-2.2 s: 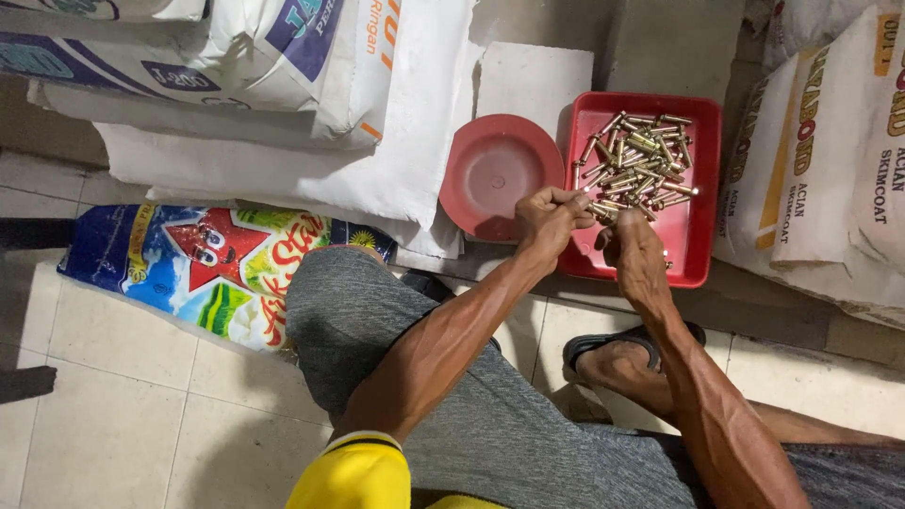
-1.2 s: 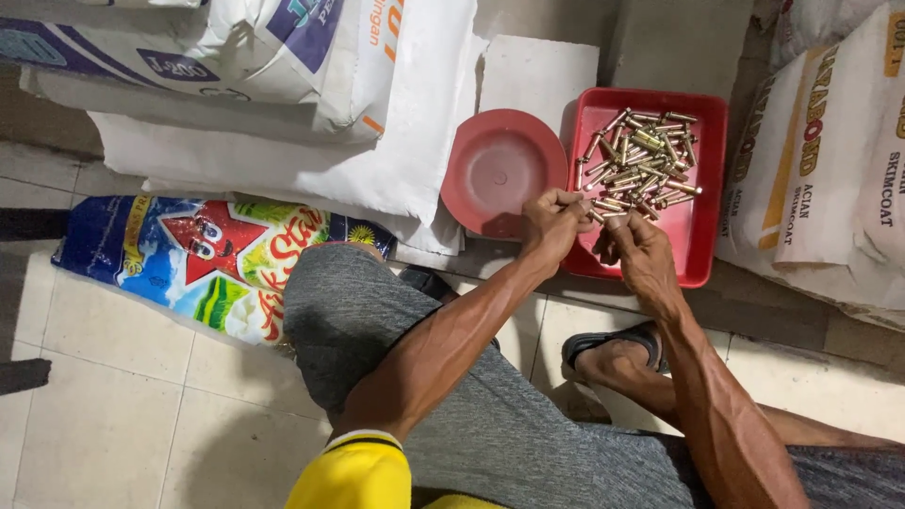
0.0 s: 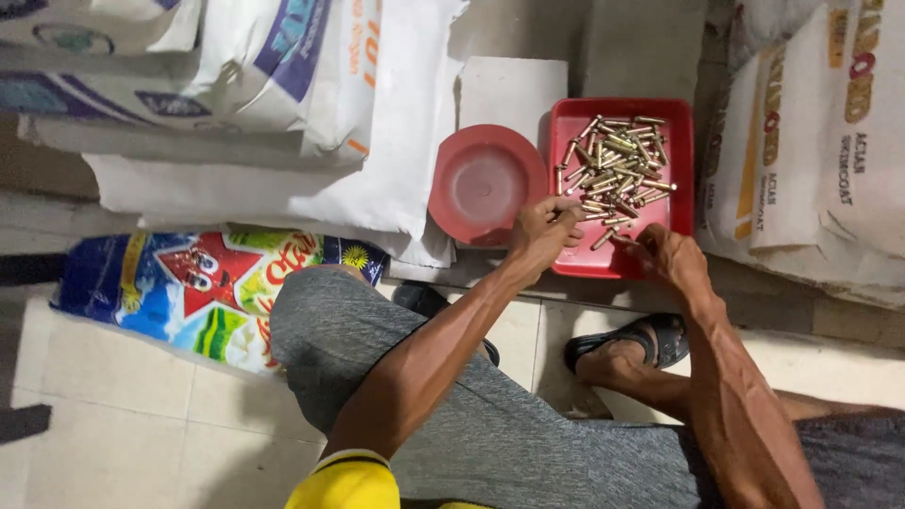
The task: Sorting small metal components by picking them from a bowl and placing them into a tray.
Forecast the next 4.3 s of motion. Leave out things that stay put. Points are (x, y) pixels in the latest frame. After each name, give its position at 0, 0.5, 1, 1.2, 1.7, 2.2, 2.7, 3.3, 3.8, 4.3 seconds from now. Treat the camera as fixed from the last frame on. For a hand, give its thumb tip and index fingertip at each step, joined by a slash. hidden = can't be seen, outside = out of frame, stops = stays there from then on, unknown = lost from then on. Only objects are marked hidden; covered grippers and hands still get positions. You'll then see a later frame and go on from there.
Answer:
brass anchor bolt: (625, 240) (642, 235) (610, 235) (606, 230) (593, 216) (609, 219) (606, 199) (604, 203) (605, 205) (600, 212)
left hand: (580, 212)/(581, 206) (600, 224)/(599, 220) (564, 190)/(569, 185) (551, 187)/(555, 183) (584, 220)/(583, 201) (595, 228)/(603, 220) (593, 189)/(584, 186) (590, 194)/(582, 193) (584, 195)/(577, 196) (584, 199)/(576, 199)
right hand: (645, 253)/(642, 237) (648, 237)/(644, 225) (614, 237)/(608, 230) (629, 209)/(624, 199) (603, 207)/(607, 196) (614, 214)/(616, 216) (615, 208)/(627, 199) (617, 206)/(617, 208) (609, 213)/(619, 204) (607, 219)/(614, 212)

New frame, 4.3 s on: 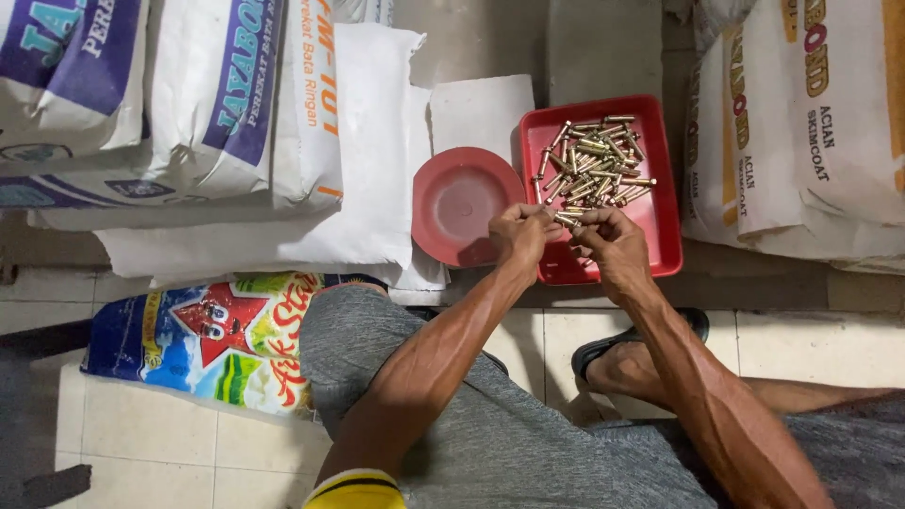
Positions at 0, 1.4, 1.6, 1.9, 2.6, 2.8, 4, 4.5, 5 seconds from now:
brass anchor bolt: (566, 221) (524, 208) (491, 219) (477, 212) (465, 218) stops
brass anchor bolt: (593, 255) (593, 255) (593, 255) (593, 256) (555, 216) (557, 227) (558, 230) (559, 230) (519, 213)
left hand: (551, 209)/(545, 209) (513, 205)/(515, 202) (486, 211)/(486, 208) (487, 215)/(483, 212) (548, 215)/(544, 204) (546, 215)/(542, 207) (544, 221)/(542, 216) (546, 218)/(546, 218) (512, 209)/(512, 210)
right hand: (576, 226)/(583, 218) (592, 229)/(596, 221) (629, 235)/(628, 224) (611, 264)/(596, 245) (573, 216)/(577, 215) (579, 212)/(576, 227) (569, 235)/(578, 225) (574, 237)/(584, 227) (612, 233)/(615, 226)

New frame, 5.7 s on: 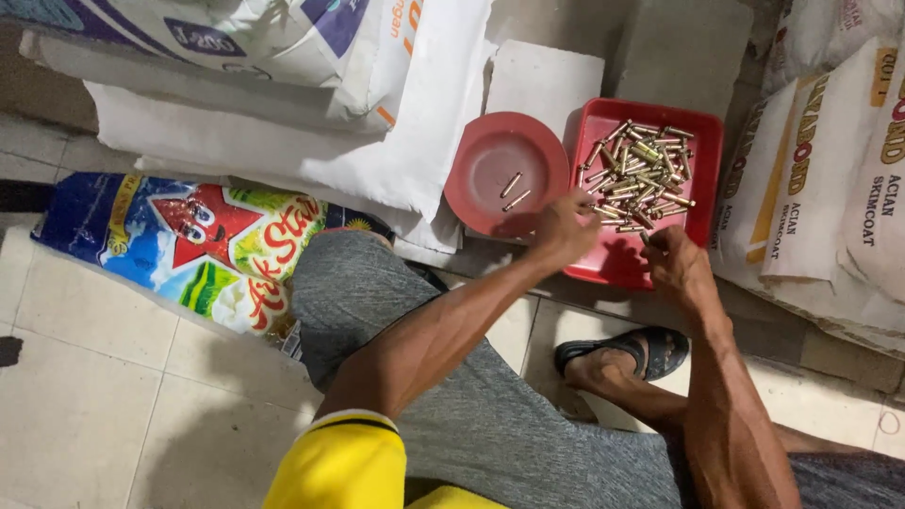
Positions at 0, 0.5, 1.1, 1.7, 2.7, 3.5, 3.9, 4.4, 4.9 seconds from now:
brass anchor bolt: (646, 239) (620, 221) (612, 211) (604, 216) (599, 225) (542, 207) (517, 198) stops
left hand: (596, 217)/(595, 202) (608, 215)/(603, 209) (597, 204)/(586, 199) (587, 206)/(579, 210) (590, 220)/(586, 221) (524, 197)/(518, 200) (592, 219)/(587, 201) (592, 194)/(580, 192) (585, 192)/(579, 199)
right hand: (643, 253)/(645, 245) (638, 207)/(635, 223) (620, 215)/(621, 221) (614, 224)/(624, 215) (612, 230)/(609, 230) (626, 235)/(627, 217) (620, 226)/(626, 218) (629, 209)/(617, 226) (608, 226)/(616, 220)

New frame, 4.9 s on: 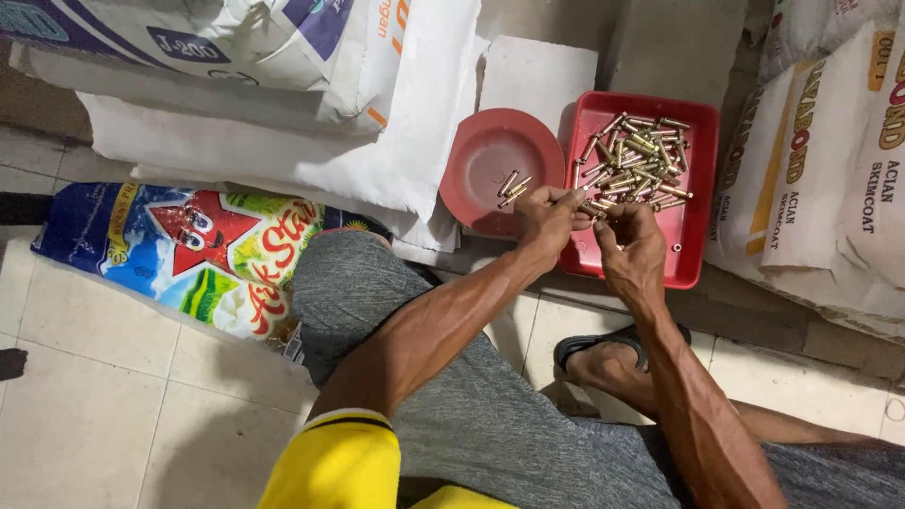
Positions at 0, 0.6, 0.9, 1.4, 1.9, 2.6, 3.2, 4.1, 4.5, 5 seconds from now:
brass anchor bolt: (594, 211) (594, 217) (587, 215) (560, 202) (527, 204) (506, 204) stops
brass anchor bolt: hidden hidden hidden hidden (627, 213) (608, 213) (623, 211) (601, 217) stops
left hand: (579, 189)/(573, 196) (588, 197)/(581, 204) (582, 195)/(575, 202) (553, 187)/(552, 192) (513, 190)/(515, 193) (596, 216)/(591, 208) (603, 200)/(594, 198) (590, 203)/(583, 202) stops
right hand: (602, 223)/(610, 216) (611, 220)/(607, 228) (602, 235)/(611, 224) (598, 238)/(603, 231) (618, 229)/(615, 219) (611, 217)/(623, 203) (635, 215)/(630, 222) (613, 227)/(621, 220) (614, 224)/(620, 220) (607, 226)/(607, 226)

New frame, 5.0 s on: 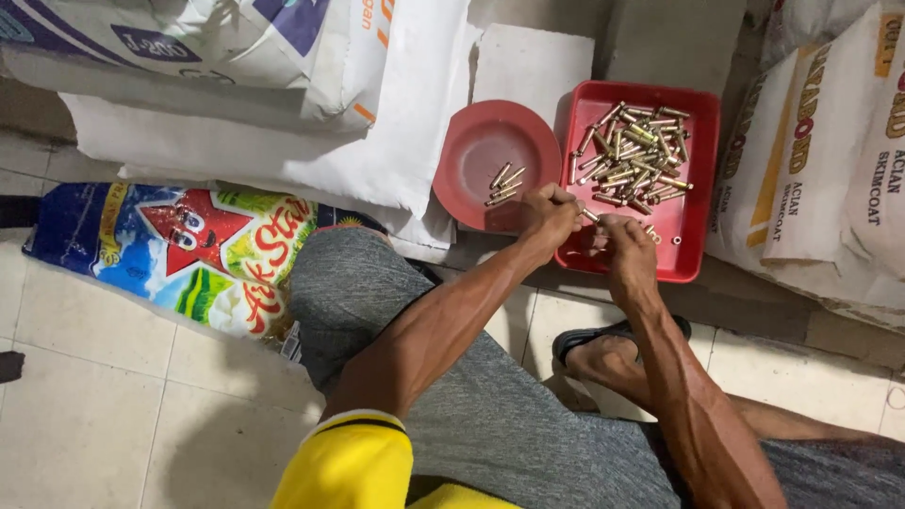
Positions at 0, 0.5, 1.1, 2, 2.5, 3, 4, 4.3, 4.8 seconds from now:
brass anchor bolt: (590, 215) (585, 219) (580, 215) (550, 196) (517, 191) (513, 199) stops
brass anchor bolt: hidden hidden hidden hidden hidden (626, 197) (618, 217) stops
left hand: (580, 205)/(577, 202) (581, 207)/(577, 205) (569, 202)/(564, 207) (537, 188)/(538, 191) (512, 195)/(511, 198) (615, 197)/(612, 179) (608, 211)/(601, 207) (603, 213)/(600, 209) (598, 212)/(597, 210)
right hand: (601, 223)/(601, 222) (593, 223)/(594, 222) (596, 220)/(601, 212) (589, 240)/(591, 235) (623, 199)/(640, 189) (642, 209)/(647, 199) (631, 229)/(630, 228) stops

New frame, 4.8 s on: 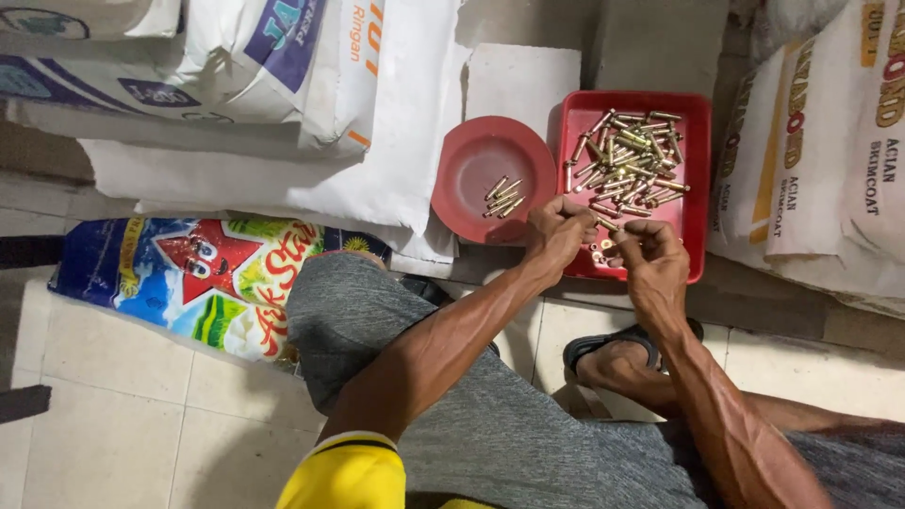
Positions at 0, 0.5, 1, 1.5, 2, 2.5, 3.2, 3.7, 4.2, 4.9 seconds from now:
brass anchor bolt: (605, 222) (601, 227) (603, 227) (601, 228) (599, 228) (597, 233) (570, 209) (512, 190) (510, 169) (510, 169)
left hand: (591, 217)/(590, 214) (590, 220)/(589, 219) (591, 220)/(590, 219) (590, 220)/(589, 219) (588, 221)/(587, 221) (587, 223)/(585, 223) (556, 207)/(557, 210) (514, 203)/(519, 208) (595, 213)/(587, 209) (607, 211)/(597, 209)
right hand: (619, 234)/(624, 228) (621, 229)/(622, 232) (621, 229)/(621, 232) (622, 231)/(624, 230) (611, 231)/(609, 238) (616, 233)/(612, 234) (604, 246)/(607, 238) (644, 204)/(639, 180) (640, 213)/(651, 213) (631, 234)/(622, 251)

